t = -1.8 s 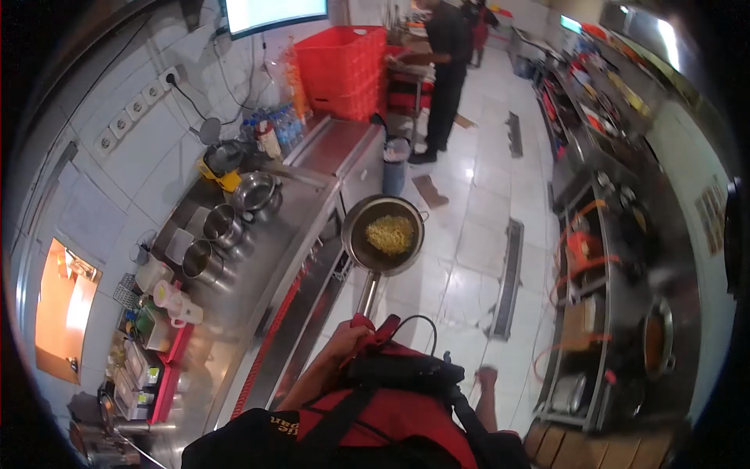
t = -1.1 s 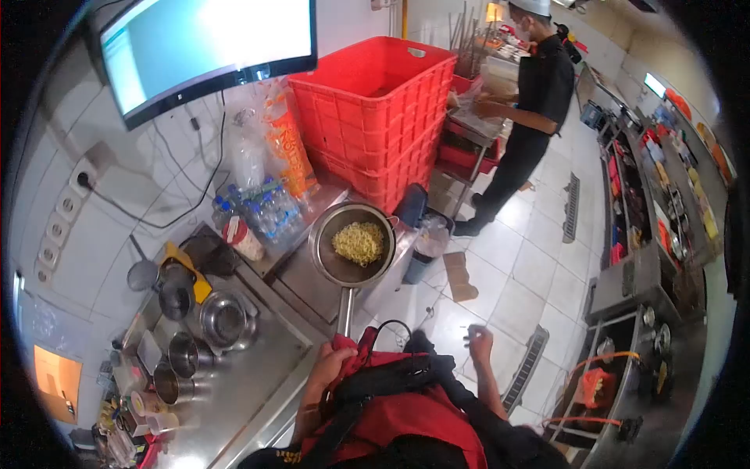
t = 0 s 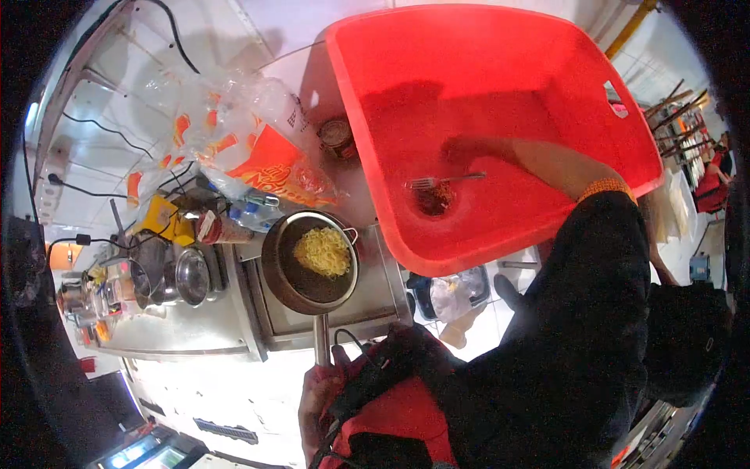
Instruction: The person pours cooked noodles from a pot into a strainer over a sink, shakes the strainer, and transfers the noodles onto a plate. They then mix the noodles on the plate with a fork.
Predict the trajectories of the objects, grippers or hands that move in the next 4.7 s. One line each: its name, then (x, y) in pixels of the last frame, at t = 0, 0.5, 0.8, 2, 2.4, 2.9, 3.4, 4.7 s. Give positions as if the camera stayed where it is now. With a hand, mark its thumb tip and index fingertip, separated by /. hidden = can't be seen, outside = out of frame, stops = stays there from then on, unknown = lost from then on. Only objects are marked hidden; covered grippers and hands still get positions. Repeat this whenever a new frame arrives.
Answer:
steel saucepan with long handle: (309, 263) (304, 266) (300, 290) (175, 402) (163, 384) (161, 370) stops
round metal mesh strainer: (316, 259) (312, 263) (307, 288) (175, 399) (164, 381) (162, 368) stops
cooked yellow noodles: (322, 252) (318, 250) (319, 267) (184, 387) (175, 372) (173, 359) stops
clear glass plate: (435, 195) (471, 139) (574, 200) (214, 329) (207, 330) stops
metal fork: (445, 179) (496, 127) (613, 179) (221, 332) (210, 335) (209, 332) (204, 322) (206, 322)
left hand: (337, 378)/(337, 375) (331, 385)/(331, 380) (313, 397)/(315, 392) (225, 444)/(228, 443) (205, 428)/(207, 429) (200, 420)/(202, 418) stops
right hand: (444, 155)/(443, 153) (498, 104)/(495, 107) (631, 133)/(627, 137) (227, 317)/(227, 316) (215, 322)/(218, 319) (212, 342)/(215, 339) (213, 332)/(211, 329) (210, 329)/(210, 325)

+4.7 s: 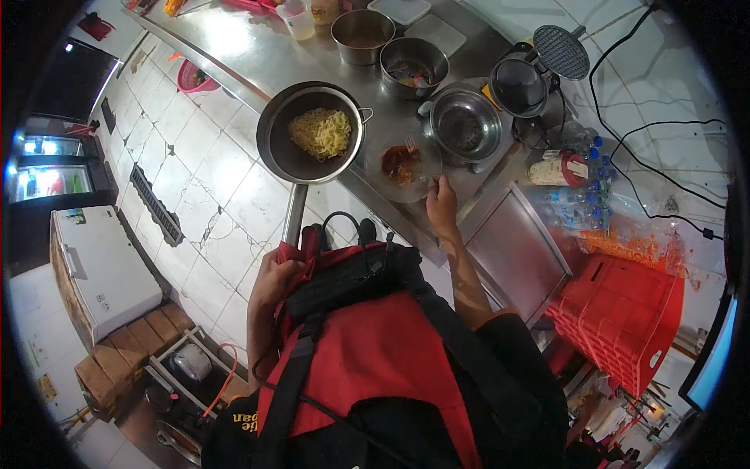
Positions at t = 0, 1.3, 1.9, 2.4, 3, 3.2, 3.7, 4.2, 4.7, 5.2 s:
steel saucepan with long handle: (309, 134) (356, 138) (344, 133) (338, 132) (332, 132) (332, 133) (329, 133) (331, 114) (319, 89) (322, 85)
round metal mesh strainer: (315, 132) (365, 143) (436, 144) (458, 149) (452, 145) (447, 146) (464, 139) (340, 114) (322, 87) (327, 87)
cooked yellow noodles: (320, 132) (372, 146) (445, 146) (422, 162) (403, 165) stops
metal fork: (421, 165) (430, 131) (512, 115) (441, 116) (435, 118) (429, 124) (498, 109) (402, 95) (377, 85) (437, 194)
left hand: (298, 264)/(300, 261) (315, 255)/(316, 254) (312, 251)/(310, 249) (309, 251)/(308, 251) (307, 253)/(306, 253) (307, 255)/(307, 255) (304, 252)/(307, 249) (290, 220)/(297, 222) (267, 176)/(272, 177) (274, 162)/(276, 168)
right hand: (432, 183)/(432, 178) (424, 156)/(421, 165) (495, 141)/(489, 149) (460, 143)/(469, 151) (454, 143)/(462, 148) (453, 145)/(458, 146) (493, 140)/(497, 143) (385, 112)/(382, 120) (368, 99)/(376, 108) (437, 206)/(442, 203)

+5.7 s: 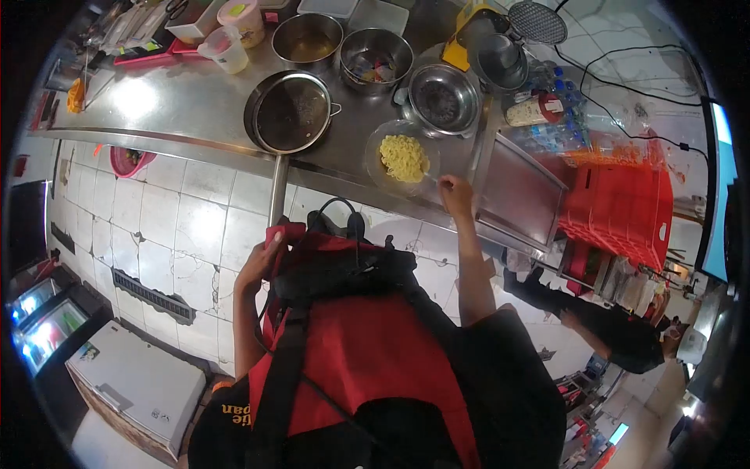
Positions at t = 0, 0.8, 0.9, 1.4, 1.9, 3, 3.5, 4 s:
metal fork: (431, 177) (438, 162) (438, 165) (439, 164) (423, 168) (429, 156) (429, 158) hidden
left hand: (277, 233)/(285, 249) (300, 265)/(290, 268) (305, 261)/(291, 261) (318, 236)/(314, 241) (290, 304)/(294, 308) (370, 189)/(373, 192) (365, 182)/(363, 179) (374, 188)/(373, 179)
right hand: (443, 183)/(444, 179) (455, 168)/(452, 164) (451, 168)/(451, 162) (457, 168)/(456, 163) (437, 174)/(438, 169) (440, 166)/(438, 158) (449, 167)/(440, 154) (455, 164)/(449, 154)

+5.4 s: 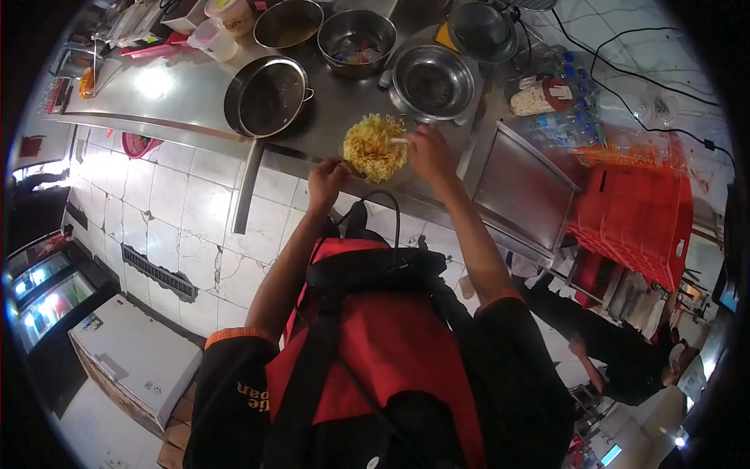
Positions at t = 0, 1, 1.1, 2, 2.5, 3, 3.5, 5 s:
cooked yellow noodles: (375, 148) (379, 146) (379, 147) (383, 144) (382, 145) (382, 143) (384, 142) (390, 142)
metal fork: (400, 141) (400, 169) (414, 153) (430, 148) (409, 140) (411, 125) (416, 133) (427, 143)
left hand: (341, 164)/(343, 161) (341, 163)/(344, 160) (343, 163)/(345, 160) (343, 163)/(345, 160) (341, 154)/(340, 152) (336, 151)/(341, 147) (334, 148)/(341, 143) (358, 165)/(359, 164)
right hand: (420, 145)/(419, 140) (428, 166)/(428, 164) (429, 163)/(431, 163) (442, 158)/(442, 154) (430, 146)/(430, 143) (429, 129)/(429, 124) (432, 147)/(431, 141) (438, 153)/(438, 149)

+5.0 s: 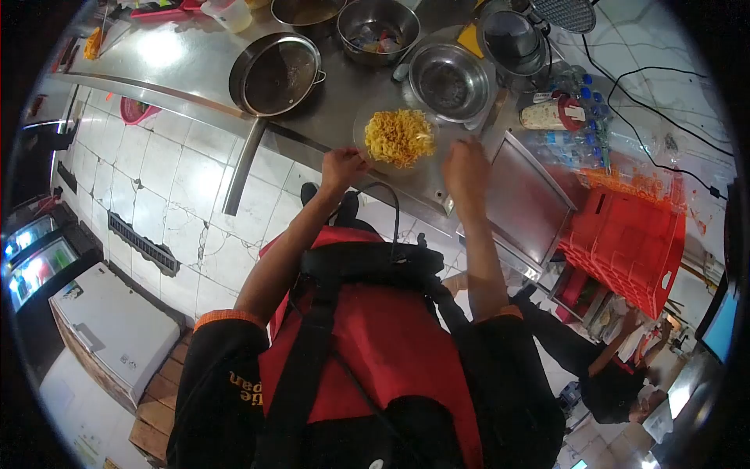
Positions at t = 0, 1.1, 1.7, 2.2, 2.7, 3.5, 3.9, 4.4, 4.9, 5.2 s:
metal fork: (436, 144) (424, 141) (445, 143) (434, 153) (438, 162) (416, 160) (435, 165) (430, 145) (436, 165) (455, 144)
left hand: (362, 156)/(362, 156) (362, 154)/(362, 156) (360, 152)/(365, 153) (362, 152)/(362, 150) (362, 152)/(365, 151) (355, 151)/(368, 160) (343, 152)/(356, 162) (316, 177)/(326, 185) (369, 147)/(372, 151) (373, 152)/(375, 157)
right hand: (446, 156)/(446, 151) (440, 153)/(441, 151) (460, 153)/(459, 148) (444, 165)/(442, 156) (448, 170)/(450, 163) (422, 170)/(425, 168) (447, 173)/(450, 172) (452, 153)/(450, 151) (452, 172)/(453, 173) (468, 162)/(470, 160)

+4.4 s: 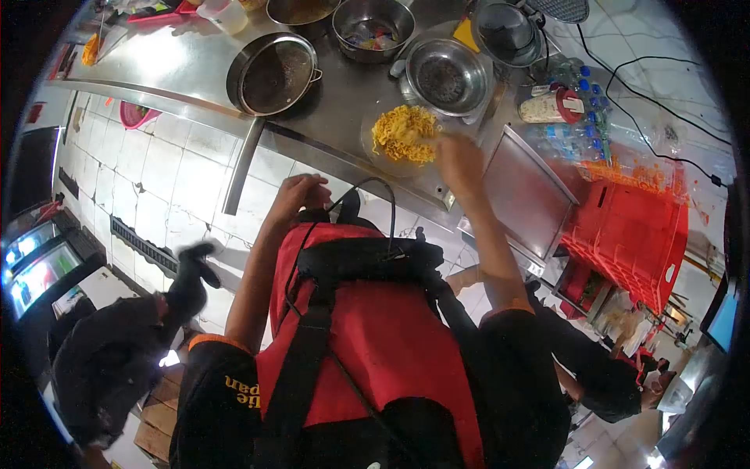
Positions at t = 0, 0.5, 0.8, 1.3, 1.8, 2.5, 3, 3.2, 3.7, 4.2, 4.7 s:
metal fork: (428, 140) (435, 160) (453, 137) (412, 162) (432, 170) (408, 173) (422, 173) (433, 171) (437, 161) (434, 168) (440, 175)
left hand: (314, 175)/(325, 183) (368, 144)/(371, 148) (371, 149)/(374, 153) (363, 142)/(369, 149) (369, 150)/(373, 152) (368, 148)/(370, 154) (367, 152)/(372, 155) (369, 151)/(372, 155) (368, 151)/(371, 154) (370, 157)/(373, 159) (370, 163)/(373, 167)
right hand: (450, 147)/(449, 145) (451, 167)/(452, 168) (466, 155)/(468, 153) (417, 174)/(419, 172) (438, 183)/(436, 185) (418, 181)/(420, 182) (435, 182)/(434, 184) (436, 177)/(438, 180) (449, 171)/(451, 174) (445, 179)/(447, 179) (448, 184)/(450, 181)

